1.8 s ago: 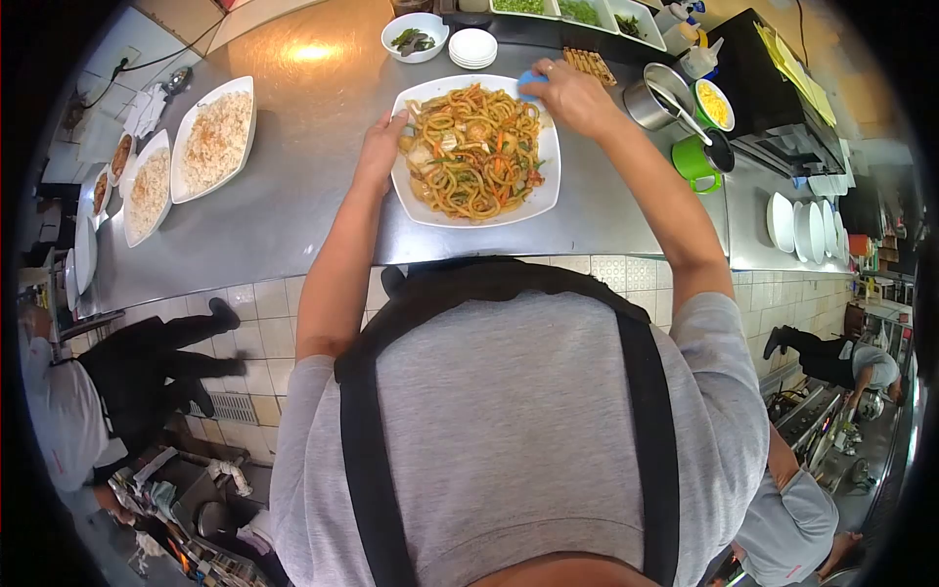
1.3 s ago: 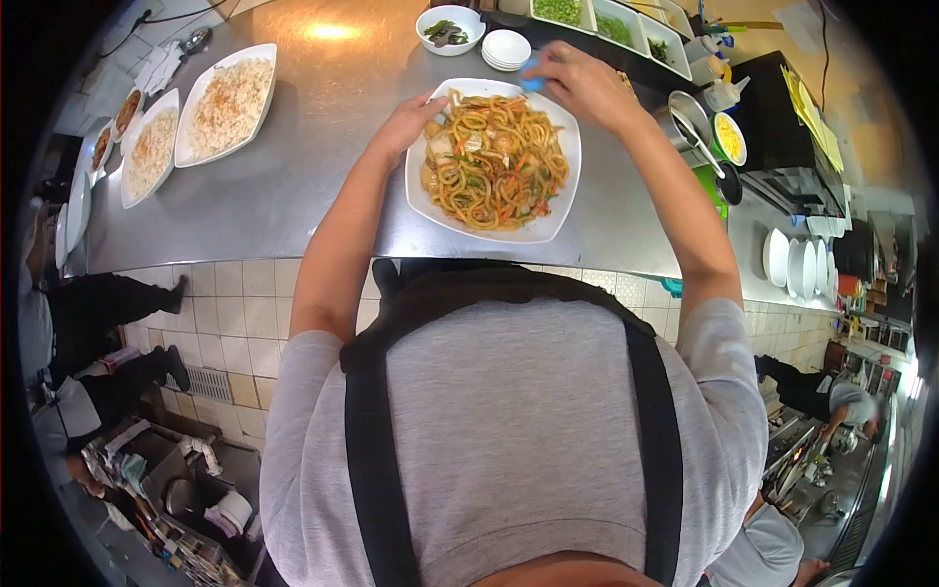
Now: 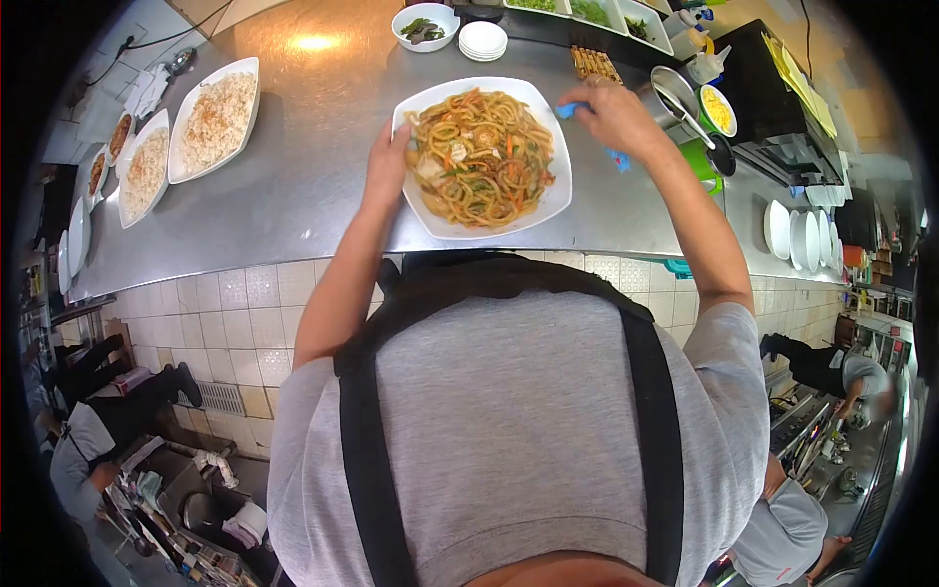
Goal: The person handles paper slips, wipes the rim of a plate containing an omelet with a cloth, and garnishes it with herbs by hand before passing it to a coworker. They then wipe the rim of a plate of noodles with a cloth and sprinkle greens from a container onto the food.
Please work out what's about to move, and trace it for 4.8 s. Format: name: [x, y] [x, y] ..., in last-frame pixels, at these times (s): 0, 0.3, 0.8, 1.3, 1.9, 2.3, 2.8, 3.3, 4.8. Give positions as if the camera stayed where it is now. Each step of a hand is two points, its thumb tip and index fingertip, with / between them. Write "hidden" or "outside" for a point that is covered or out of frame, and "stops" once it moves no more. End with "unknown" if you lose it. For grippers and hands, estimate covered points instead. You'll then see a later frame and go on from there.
white square plate of noodles: [481, 157] [484, 161] [488, 157] [493, 150] [496, 150] [496, 156] [495, 154] [498, 147] [498, 142]
blue cloth: [572, 113] [550, 92] [572, 134] [557, 107] [579, 135] [556, 91] [573, 118] [580, 133] [611, 200]
left hand: [416, 127]/[416, 117] [406, 103]/[417, 109] [430, 114]/[431, 118] [435, 94]/[436, 90] [422, 115]/[421, 108] [440, 87]/[453, 98] [442, 89]/[447, 99] [434, 92]/[435, 96] [385, 147]/[402, 145]
right hand: [582, 113]/[568, 107] [566, 100]/[550, 91] [587, 141]/[572, 135] [572, 117]/[557, 108] [593, 136]/[578, 127] [573, 105]/[554, 94] [588, 134]/[573, 125] [594, 144]/[581, 134] [635, 184]/[646, 172]

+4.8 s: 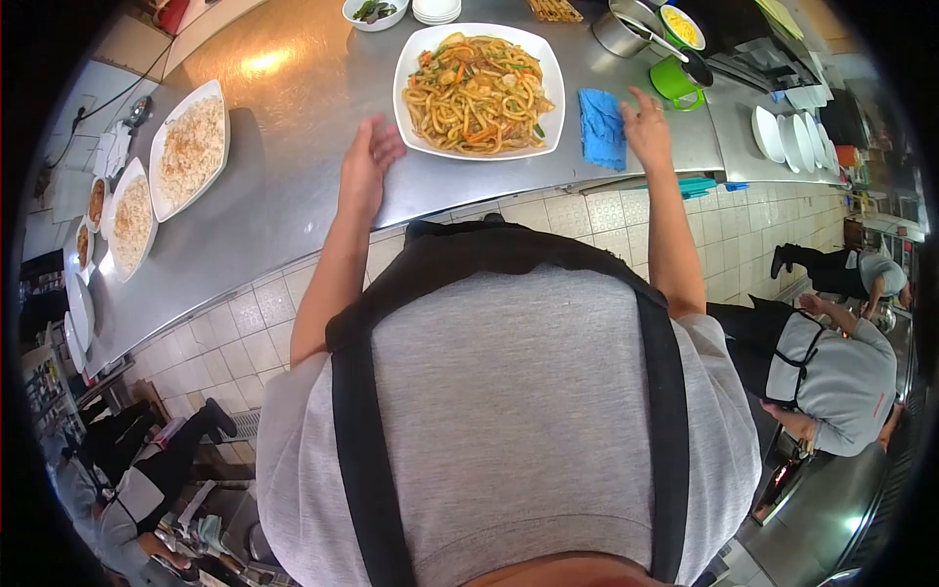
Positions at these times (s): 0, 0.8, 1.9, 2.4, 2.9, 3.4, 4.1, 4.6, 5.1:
white square plate of noodles: [478, 92] [464, 99] [452, 112] stops
blue cloth: [602, 128] [566, 98] [542, 112] [511, 68] [489, 37] [541, 65] [509, 54] [537, 79] [574, 172]
left hand: [368, 121]/[383, 117] [397, 120]/[376, 110] [368, 156]/[379, 151] [355, 101]/[357, 96] [356, 93]/[359, 94] [358, 110]/[361, 105] [368, 97]/[372, 93] [367, 102]/[369, 94] [366, 109]/[367, 98]
right hand: [621, 107]/[628, 94] [575, 86]/[572, 72] [550, 90]/[532, 78] [514, 69]/[501, 63] [509, 43]/[484, 33] [561, 60]/[531, 58] [530, 62]/[501, 61] [541, 72]/[516, 68] [551, 148]/[528, 137]

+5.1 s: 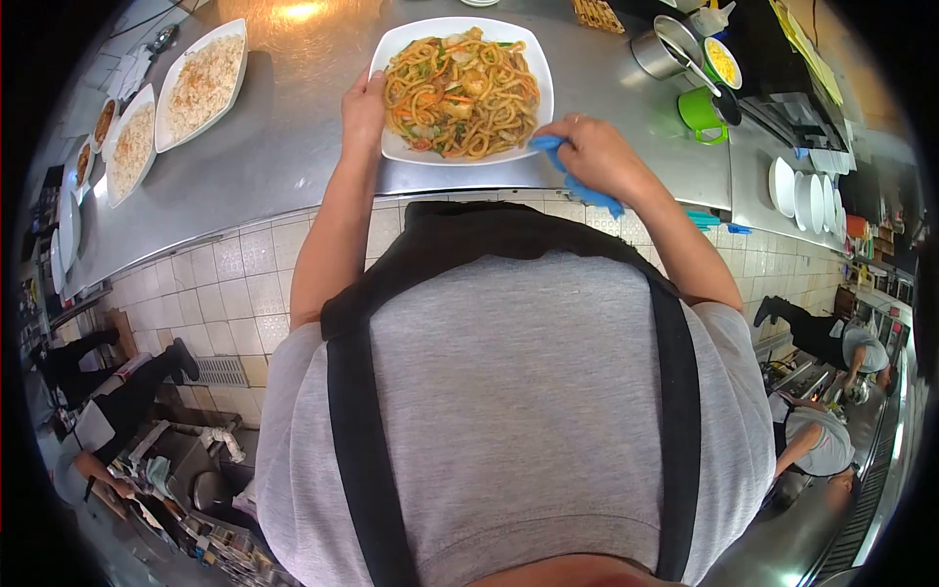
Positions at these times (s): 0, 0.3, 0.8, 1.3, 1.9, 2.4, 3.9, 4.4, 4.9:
white square plate of noodles: [461, 92] [457, 86] [412, 68] [412, 68] [412, 68] [424, 78] [455, 114] [455, 107] [448, 96]
blue cloth: [578, 179] [520, 179] [562, 137] [593, 114] [546, 102] [512, 103] hidden hidden [513, 78]
left hand: [382, 74]/[386, 64] [374, 76]/[377, 65] [537, 131]/[515, 97] [570, 130]/[558, 127] [362, 89]/[322, 73] [339, 114]/[334, 98] [351, 92]/[357, 93] [375, 101]/[384, 105] [335, 101]/[362, 101]
right hand: [560, 150]/[539, 134] [519, 155]/[499, 143] [584, 112]/[577, 107] [646, 111]/[645, 101] [545, 123]/[552, 99] [524, 50]/[503, 45] [466, 38]/[462, 43] [514, 53]/[493, 60] [515, 65]/[500, 63]

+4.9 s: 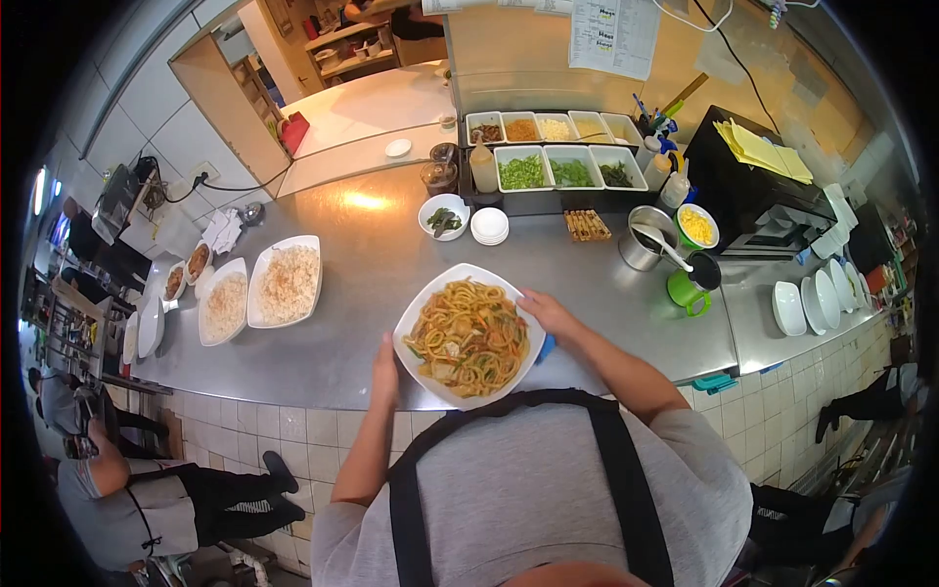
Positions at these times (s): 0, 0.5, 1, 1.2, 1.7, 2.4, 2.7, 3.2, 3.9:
white square plate of noodles: [468, 336] [466, 343] [453, 343] [447, 337] stops
left hand: [388, 336]/[408, 334] [408, 312]/[417, 315] [386, 355]/[392, 346] [364, 327]/[371, 319] [389, 309]/[387, 307] [390, 306]/[391, 308] stops
right hand: [517, 302]/[509, 299] [495, 282]/[492, 291] [516, 326]/[506, 318] [500, 299]/[491, 301] [478, 271]/[471, 280] stops

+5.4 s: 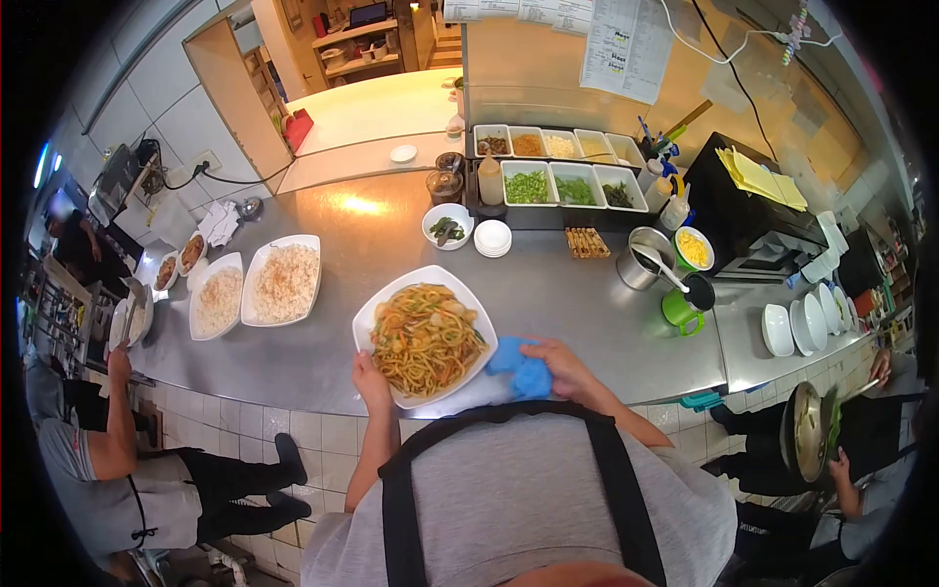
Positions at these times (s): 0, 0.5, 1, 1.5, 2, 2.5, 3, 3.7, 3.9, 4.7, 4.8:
white square plate of noodles: [424, 336] [409, 309] [409, 309] [409, 309] [409, 309] [409, 309] [410, 310] [418, 313] stops
blue cloth: [519, 368] [524, 320] stops
wooden clothespin: hidden hidden hidden [574, 422] [583, 397] [410, 246] [418, 244] stops
small metal garnish spoon: [597, 154] hidden hidden hidden hidden hidden hidden [493, 190] [493, 192] [493, 196] [486, 197]
left hand: [367, 349]/[378, 347] [411, 431]/[408, 422] [464, 428]/[453, 416] [468, 453]/[456, 433] [460, 450]/[454, 425] [381, 401]/[384, 387] [364, 357]/[364, 337] [368, 353]/[370, 333] stops
right hand: [523, 346]/[509, 336] [532, 396]/[543, 406] [572, 438]/[576, 426] [584, 435]/[576, 429] [593, 415]/[597, 409] [415, 236]/[418, 229] [526, 142]/[533, 145] [513, 193]/[511, 189] [511, 194]/[510, 190] [501, 192]/[507, 194] [501, 193]/[503, 193]

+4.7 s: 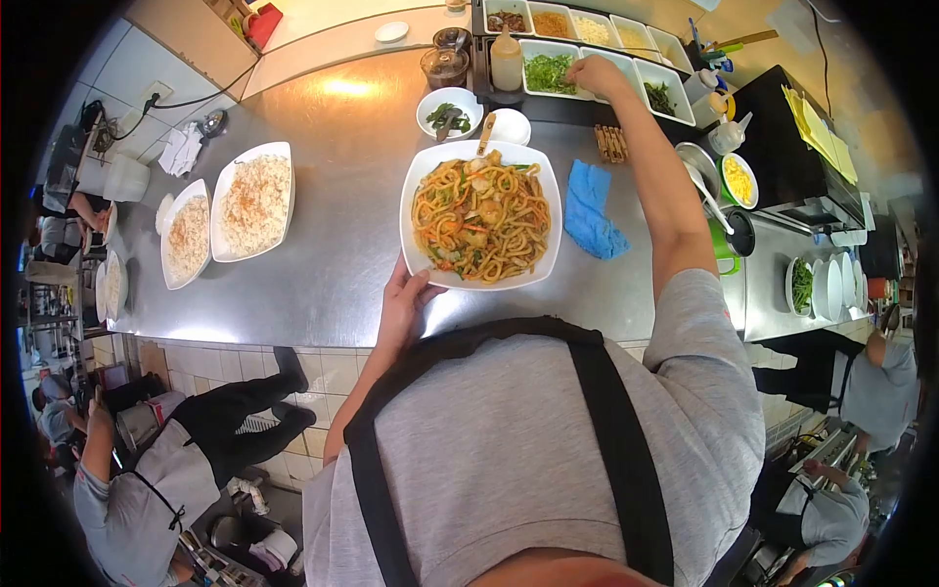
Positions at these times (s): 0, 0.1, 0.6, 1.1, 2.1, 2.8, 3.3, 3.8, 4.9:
small metal garnish spoon: [565, 79] [562, 80] [510, 169] [498, 191] hidden hidden hidden hidden hidden
left hand: [425, 274]/[420, 244] [425, 273]/[420, 244] [431, 270]/[423, 239] [406, 262]/[396, 237] [389, 261]/[385, 247] [387, 260]/[392, 251] [397, 263]/[403, 255] stops
right hand: [570, 76]/[571, 78] [574, 78]/[573, 78] [543, 165]/[544, 157] [536, 189]/[532, 179] [487, 26]/[490, 26] [497, 8]/[498, 9] [487, 197]/[497, 188] [505, 165]/[484, 159] outside

